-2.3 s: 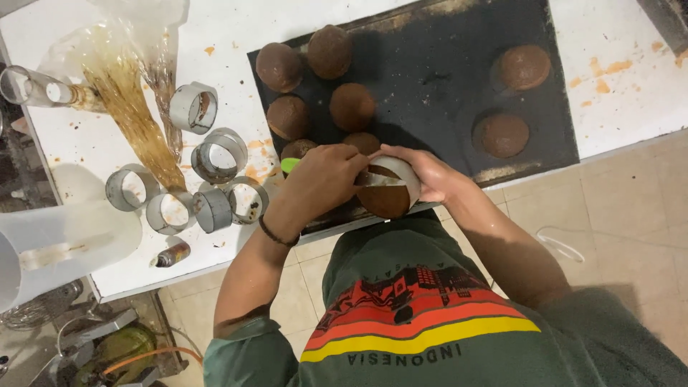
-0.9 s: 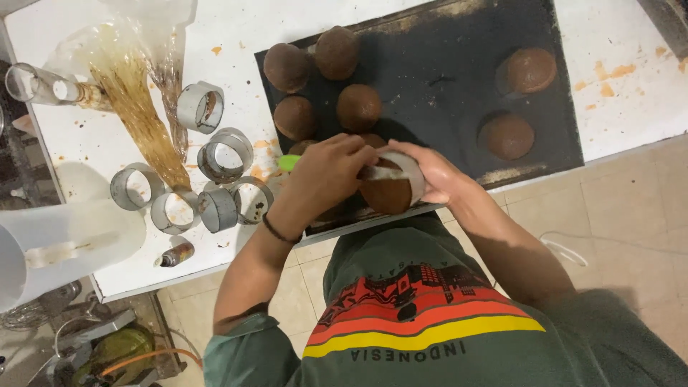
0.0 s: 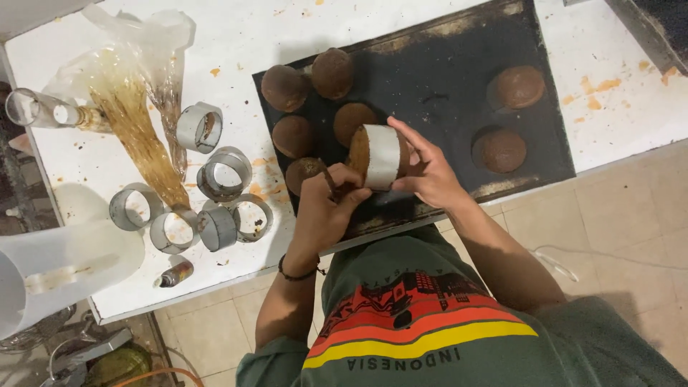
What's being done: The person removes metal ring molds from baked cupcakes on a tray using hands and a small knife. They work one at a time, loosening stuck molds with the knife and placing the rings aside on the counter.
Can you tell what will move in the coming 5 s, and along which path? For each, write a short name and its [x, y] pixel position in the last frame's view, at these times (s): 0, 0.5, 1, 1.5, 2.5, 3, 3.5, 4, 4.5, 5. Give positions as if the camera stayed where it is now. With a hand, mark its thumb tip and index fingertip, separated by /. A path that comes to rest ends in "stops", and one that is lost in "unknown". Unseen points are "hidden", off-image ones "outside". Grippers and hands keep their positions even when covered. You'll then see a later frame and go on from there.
small knife with green handle: [329, 183] [315, 175] [313, 166] [308, 164] [398, 218] [434, 148] [477, 117] [476, 108] [457, 119] [450, 109]
speckled metal ring mold: [382, 157] [370, 153] [370, 148] [361, 148] [476, 137] [546, 117] [530, 104] [506, 93] [506, 88] [515, 74]
brown cupcake: [376, 156] [365, 151] [367, 147] [375, 152] [465, 137] [532, 119] [515, 120] [492, 111] [494, 104] [492, 89]
left hand: [369, 185]/[362, 193] [357, 174]/[352, 177] [358, 162]/[355, 169] [350, 152]/[344, 160] [395, 237]/[394, 203] [425, 185]/[423, 139] [433, 164]/[466, 123] [448, 161]/[471, 106] [443, 172]/[451, 124] [440, 163]/[441, 113]
right hand: [389, 190]/[395, 120] [380, 173]/[390, 124] [385, 162]/[387, 125] [359, 194]/[380, 122] [516, 124]/[463, 111] [593, 87]/[525, 88] [566, 71]/[500, 78] [533, 72]/[481, 58] [530, 64]/[479, 49] [530, 113]/[497, 36]

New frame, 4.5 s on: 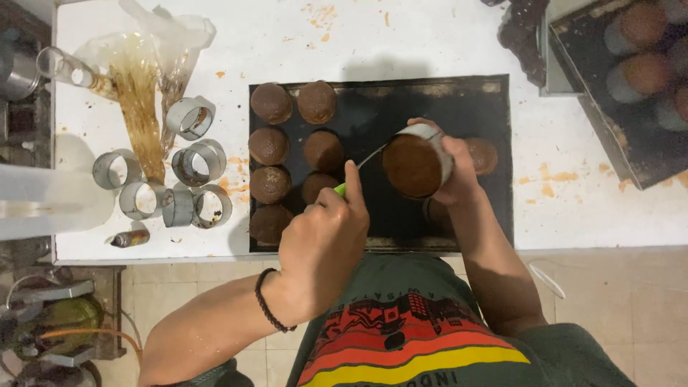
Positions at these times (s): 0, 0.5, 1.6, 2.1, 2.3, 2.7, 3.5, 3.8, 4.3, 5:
small knife with green handle: [358, 168] [353, 158] [354, 160] [356, 163] [357, 164] [347, 175] [432, 147] [425, 147] [412, 156] [357, 127]
speckled metal ring mold: [425, 154] [427, 144] [430, 135] [435, 132] [434, 131] [438, 122] [414, 160] [407, 163] [402, 167] [352, 147]
brown cupcake: [413, 164] [407, 151] [411, 146] [414, 146] [414, 144] [424, 138] [418, 178] [413, 179] [408, 183] [419, 143]
left hand: [337, 209]/[351, 170] [337, 200]/[344, 159] [338, 185]/[340, 172] [345, 180]/[342, 193] [341, 179]/[337, 198] [321, 198]/[320, 206] [379, 140]/[373, 147] [378, 137]/[371, 146] [372, 144]/[364, 149] [328, 127]/[330, 122]
right hand: [445, 139]/[410, 115] [431, 180]/[420, 108] [433, 165]/[425, 100] [435, 166]/[432, 95] [438, 169]/[433, 94] [450, 153]/[438, 89] [469, 150]/[420, 118] [448, 138]/[407, 141] [443, 136]/[412, 134] [444, 133]/[425, 113]

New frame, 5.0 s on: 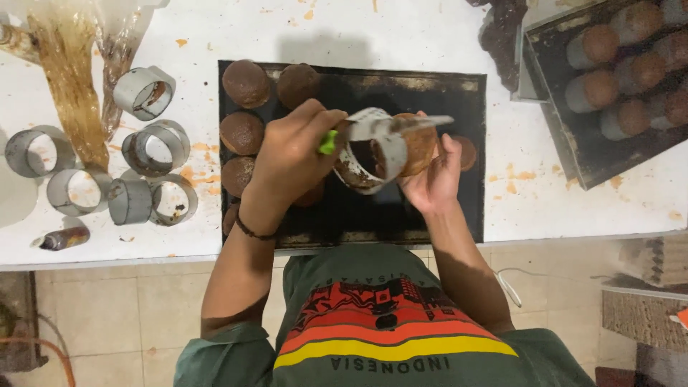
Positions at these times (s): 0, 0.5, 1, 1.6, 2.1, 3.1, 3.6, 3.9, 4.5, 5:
small knife with green handle: [376, 130] [156, 198] [132, 225] [153, 207] [166, 250] [136, 260] [120, 231] [122, 209] [50, 223] [52, 166]
speckled metal ring mold: [370, 151] [208, 177] [179, 204] [205, 197] [220, 236] [190, 250] [174, 225] [175, 214] [106, 207] [90, 161]
brown cupcake: [414, 143] [375, 130] [353, 97] [364, 114] [356, 197] [306, 228] [303, 221] [292, 216] [299, 216] [299, 216]
left hand: [343, 127]/[348, 123] [177, 187]/[178, 189] [148, 215]/[167, 223] [172, 201]/[184, 210] [188, 248]/[204, 259] [156, 256]/[163, 259] [138, 227]/[144, 228] [138, 214]/[144, 218] [78, 231]/[85, 234] [64, 173]/[63, 185]
right hand: [442, 136]/[422, 113] [364, 137]/[390, 92] [369, 109]/[367, 61] [350, 103]/[373, 97] [345, 201]/[356, 171] [292, 193]/[313, 153] [278, 228]/[316, 174] [269, 235]/[303, 177] [291, 140]/[313, 113] [400, 163]/[410, 142]

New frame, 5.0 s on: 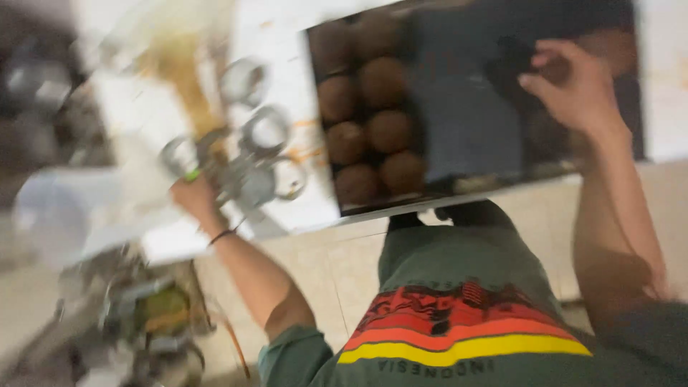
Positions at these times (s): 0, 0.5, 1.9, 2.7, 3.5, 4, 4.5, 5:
small knife with green handle: [195, 168] [341, 166] [577, 101] [538, 110] [510, 126] [500, 109] [491, 92] [495, 106]
speckled metal ring mold: [218, 158] [231, 149] stops
brown cupcake: [550, 134] [592, 120] [584, 121] [578, 119] [571, 117] [572, 114] [584, 115] [615, 127]
metal ring mold: [551, 125] [567, 117] [560, 129] [555, 127] [549, 127] [550, 124] [565, 124] [616, 128]
left hand: [204, 172]/[205, 182] [371, 168]/[357, 146] [619, 100]/[620, 88] [566, 109]/[564, 103] [539, 124]/[533, 129] [546, 117]/[532, 128] [518, 132]/[508, 94] [642, 153]/[624, 102]
right hand: [523, 83]/[534, 53] [557, 149]/[605, 88] [565, 146]/[586, 92] [563, 143]/[585, 81] [556, 145]/[569, 83] [556, 145]/[564, 92] [573, 149]/[584, 84] [634, 110]/[585, 104]

